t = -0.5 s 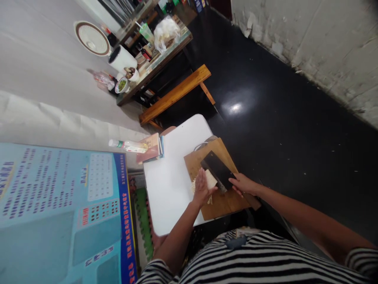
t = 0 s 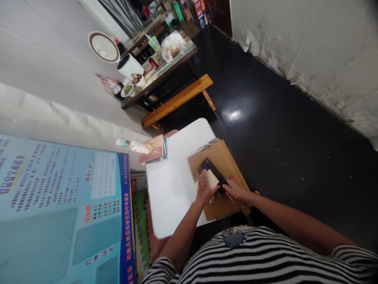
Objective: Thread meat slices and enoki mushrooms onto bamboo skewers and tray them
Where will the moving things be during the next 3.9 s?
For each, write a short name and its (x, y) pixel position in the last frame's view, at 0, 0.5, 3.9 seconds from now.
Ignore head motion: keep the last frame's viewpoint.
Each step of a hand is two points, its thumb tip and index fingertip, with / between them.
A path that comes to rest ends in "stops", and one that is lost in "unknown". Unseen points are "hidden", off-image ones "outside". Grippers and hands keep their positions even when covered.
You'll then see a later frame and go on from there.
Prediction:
cleaver with dark blade: (215, 175) (219, 146) hidden
left hand: (218, 185)/(205, 169) (196, 172)/(194, 163) unknown
right hand: (223, 186)/(224, 190) (234, 163)/(233, 158) unknown

